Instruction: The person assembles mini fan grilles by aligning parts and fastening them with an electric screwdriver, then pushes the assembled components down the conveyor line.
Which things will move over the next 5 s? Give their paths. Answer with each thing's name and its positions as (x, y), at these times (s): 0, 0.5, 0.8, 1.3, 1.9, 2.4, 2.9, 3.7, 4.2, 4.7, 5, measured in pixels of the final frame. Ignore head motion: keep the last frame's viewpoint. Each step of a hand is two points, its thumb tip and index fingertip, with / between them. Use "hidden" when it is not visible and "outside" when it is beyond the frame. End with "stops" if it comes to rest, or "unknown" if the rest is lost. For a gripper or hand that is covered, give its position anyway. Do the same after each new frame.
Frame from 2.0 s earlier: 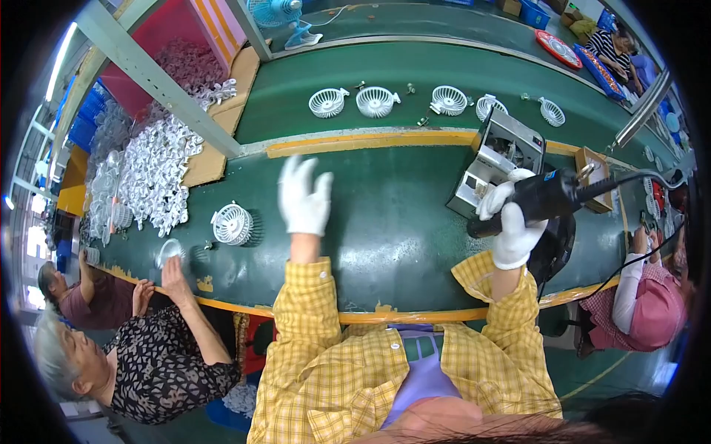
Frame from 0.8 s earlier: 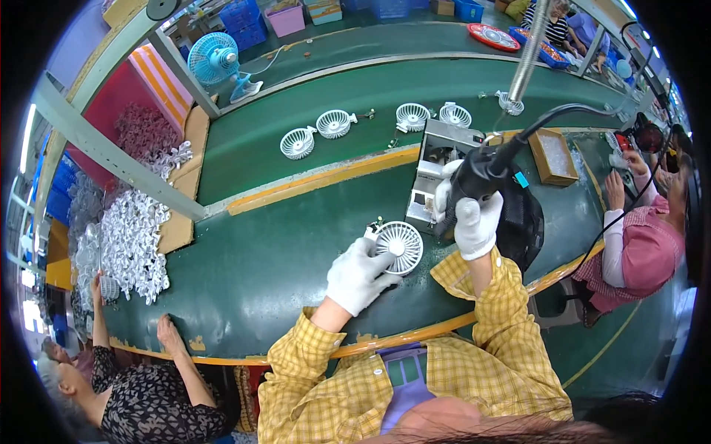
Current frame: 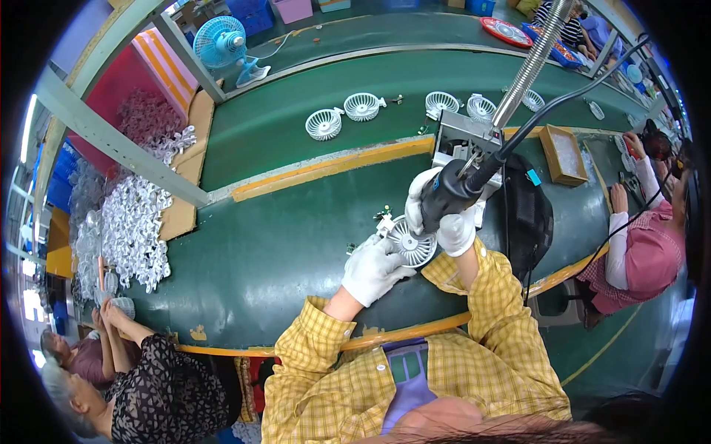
black electric screwdriver: (448, 193) (500, 173) (499, 199) (426, 209) (499, 171) (450, 181) (477, 182) (497, 170) (430, 212) (514, 209) (522, 193)
white mini fan grille: (411, 241) (409, 238) (409, 239) (403, 242) (320, 171) (320, 171) (320, 171) (320, 171) (320, 171) (320, 171) (299, 148)
white mini fan grille: hidden hidden hidden hidden (406, 246) (406, 245) (405, 244) (405, 245) (403, 248) (389, 219) (343, 151)
left hand: (412, 274)/(402, 266) (412, 272)/(397, 263) (413, 270)/(400, 263) (413, 270)/(402, 261) (407, 268)/(403, 251) (410, 272)/(399, 266) (411, 272)/(401, 265) (411, 272)/(401, 265) (411, 272)/(401, 265) (390, 250)/(383, 243) (335, 181)/(331, 160)
right hand: (447, 226)/(412, 185) (496, 193)/(476, 155) (514, 221)/(464, 172) (426, 250)/(392, 206) (495, 185)/(479, 151) (447, 207)/(422, 173) (483, 207)/(450, 164) (494, 190)/(475, 151) (426, 248)/(403, 200) (557, 253)/(491, 191) (526, 224)/(495, 164)

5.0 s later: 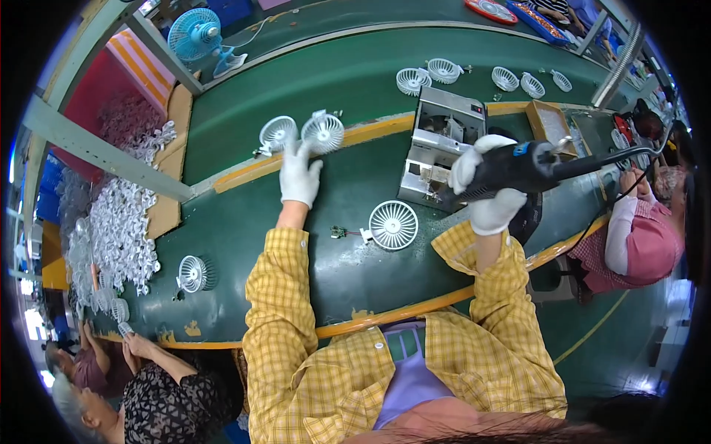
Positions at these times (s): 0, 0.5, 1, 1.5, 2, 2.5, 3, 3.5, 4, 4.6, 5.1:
black electric screwdriver: (509, 170) (462, 168) (431, 181) (442, 169) (465, 171) (402, 201) (469, 194) (483, 150) (488, 155) (430, 175) (491, 140)
white mini fan grille: (278, 133) (303, 115) stops
white mini fan grille: (322, 133) (344, 110) stops
white mini fan grille: (393, 224) (399, 226) (400, 229) (400, 228) (397, 225) (394, 226) (257, 134) stops
white mini fan grille: hidden hidden hidden hidden hidden hidden (170, 276) (202, 257) (399, 224) stops
white mini fan grille: (192, 273) (192, 273) (192, 273) (192, 273) (192, 273) (192, 273) (192, 273) (206, 262) hidden hidden hidden
left hand: (319, 163)/(313, 142) (402, 256)/(392, 247) (399, 258)/(394, 250) (400, 256)/(395, 249) (398, 252)/(389, 248) (400, 252)/(389, 247) (293, 205)/(278, 189) (217, 267)/(209, 268) (399, 256)/(388, 251) stops
right hand: (513, 202)/(479, 140) (467, 201)/(431, 152) (428, 214)/(402, 176) (440, 195)/(415, 162) (464, 210)/(433, 156) (400, 236)/(375, 194) (510, 218)/(446, 161) (498, 152)/(457, 124) (494, 186)/(453, 141) (433, 203)/(400, 169) (491, 165)/(463, 121)

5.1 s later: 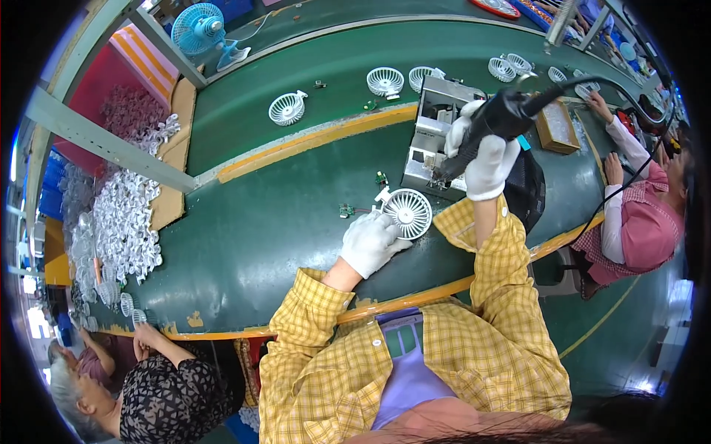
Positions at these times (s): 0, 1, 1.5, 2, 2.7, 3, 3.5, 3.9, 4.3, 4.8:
black electric screwdriver: (493, 127) (430, 181) (486, 144) (428, 168) (470, 153) (425, 183) (425, 177) (367, 195) (379, 173) (380, 173)
white mini fan grille: (405, 213) (406, 216) (289, 129) (289, 129) (289, 129) (289, 129) (289, 129) (289, 129) (302, 93) (384, 70)
white mini fan grille: hidden hidden (403, 216) (405, 219) (400, 212) (397, 209) (402, 207) (294, 119) (302, 104) (361, 85)
left hand: (406, 246)/(395, 238) (406, 247)/(396, 238) (410, 251)/(404, 238) (406, 249)/(394, 243) (401, 239)/(397, 234) (402, 237)/(399, 230) (384, 231)/(378, 225) (303, 141)/(297, 127) (317, 123)/(313, 101) (357, 229)/(355, 202)
right hand: (494, 150)/(466, 109) (438, 192)/(393, 167) (478, 179)/(451, 130) (425, 201)/(402, 164) (471, 184)/(441, 136) (423, 213)/(401, 166) (408, 208)/(396, 171) (361, 227)/(364, 197) (366, 213)/(368, 195) (363, 208)/(367, 196)

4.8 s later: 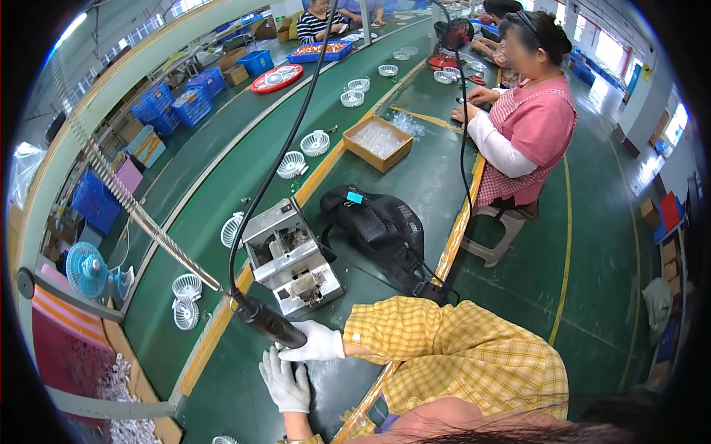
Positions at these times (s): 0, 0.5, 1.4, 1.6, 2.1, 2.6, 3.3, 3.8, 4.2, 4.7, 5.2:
black electric screwdriver: (272, 323) (274, 318) (273, 318) (274, 318) (274, 317) (275, 315) (305, 281) (299, 270) (286, 239) (303, 276) (291, 288)
white mini fan grille: hidden hidden hidden hidden hidden hidden outside (222, 416) (303, 343) (316, 338) (318, 335)
white mini fan grille: (224, 441) (224, 441) (224, 441) (224, 441) (224, 441) (224, 441) (224, 441) (228, 416) hidden hidden hidden
left hand: (299, 366)/(281, 349) (303, 372)/(284, 353) (304, 372)/(285, 353) (303, 372)/(285, 353) (304, 373)/(285, 353) (305, 372)/(286, 353) (272, 375)/(253, 367) (221, 421)/(223, 424) (323, 364)/(305, 357) (339, 356)/(326, 355) (341, 353)/(332, 354)
right hand: (281, 358)/(279, 345) (281, 356)/(280, 342) (280, 353)/(281, 341) (281, 353)/(281, 339) (282, 354)/(282, 340) (281, 353)/(283, 340) (300, 332)/(294, 324) (291, 317)/(278, 294) (264, 272)/(260, 253) (281, 308)/(272, 291) (279, 318)/(270, 304)

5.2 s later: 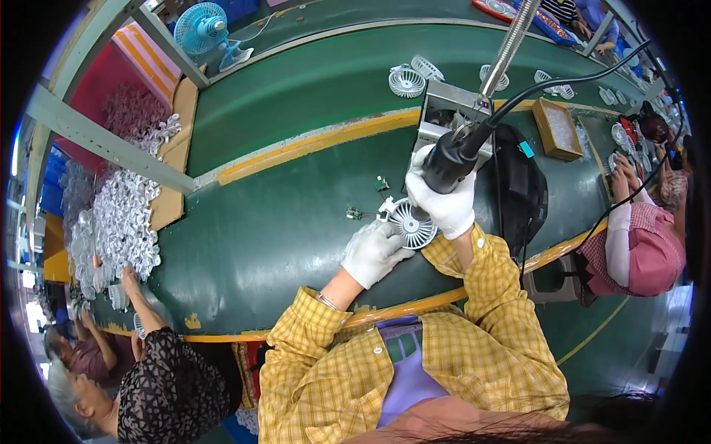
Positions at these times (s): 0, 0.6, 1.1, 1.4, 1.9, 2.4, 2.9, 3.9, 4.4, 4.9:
black electric screwdriver: (448, 164) (489, 136) (424, 182) (422, 190) (491, 144) (432, 168) (492, 152) (406, 204) (408, 195) (429, 196)
white mini fan grille: (412, 223) (404, 220) (401, 223) (401, 223) (322, 143) (322, 143) (322, 143) (322, 143) (322, 143) (346, 100)
white mini fan grille: hidden hidden hidden hidden (401, 222) (401, 221) (398, 222) (343, 173) (314, 148) (323, 110)
left hand: (410, 254)/(401, 248) (405, 251)/(393, 246) (408, 250)/(397, 244) (408, 249)/(397, 241) (404, 252)/(399, 235) (404, 252)/(395, 245) (404, 253)/(390, 249) (404, 251)/(395, 236) (303, 193)/(280, 166) (353, 137)/(339, 117)
right hand: (409, 179)/(417, 161) (442, 140)/(454, 125) (386, 198)/(393, 177) (386, 211)/(387, 190) (440, 146)/(451, 133) (396, 180)/(402, 164) (436, 154)/(451, 134) (373, 222)/(377, 198) (382, 220)/(389, 193) (395, 220)/(400, 191)

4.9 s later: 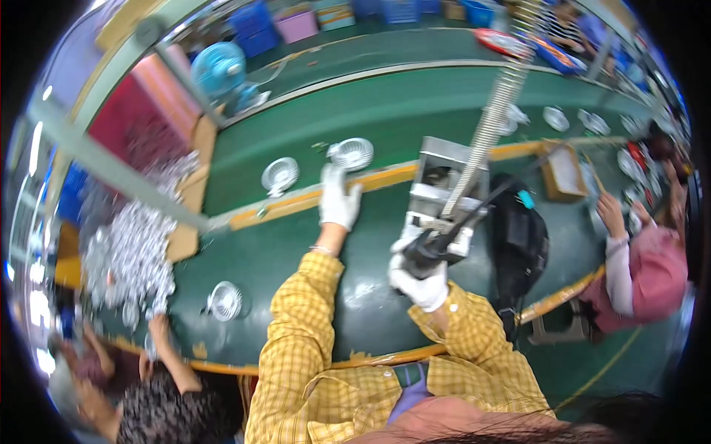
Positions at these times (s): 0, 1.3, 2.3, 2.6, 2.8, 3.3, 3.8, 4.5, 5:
black electric screwdriver: (425, 253) (468, 223) (476, 209) (455, 231) (421, 251) (408, 260) (476, 210) (421, 230) (421, 224)
white mini fan grille: (352, 153) (378, 177) stops
white mini fan grille: (224, 300) (405, 272) (403, 274) (402, 277) (399, 275) (392, 282) (235, 190) stops
white mini fan grille: hidden hidden (238, 276) (238, 276) (238, 276) (238, 276) (253, 261) (386, 269) (395, 271)
left hand: (362, 187)/(348, 167) (402, 296)/(392, 284) (403, 297)/(393, 285) (404, 298)/(395, 286) (404, 295)/(394, 282) (406, 294)/(395, 279) (257, 250)/(244, 252) (389, 293)/(376, 278) (408, 294)/(395, 271)
right hand: (391, 276)/(397, 248) (457, 243)/(438, 205) (462, 231)/(450, 187) (445, 261)/(431, 211) (413, 285)/(398, 235) (414, 287)/(393, 240) (475, 231)/(457, 183) (424, 240)/(397, 217) (436, 231)/(400, 204)

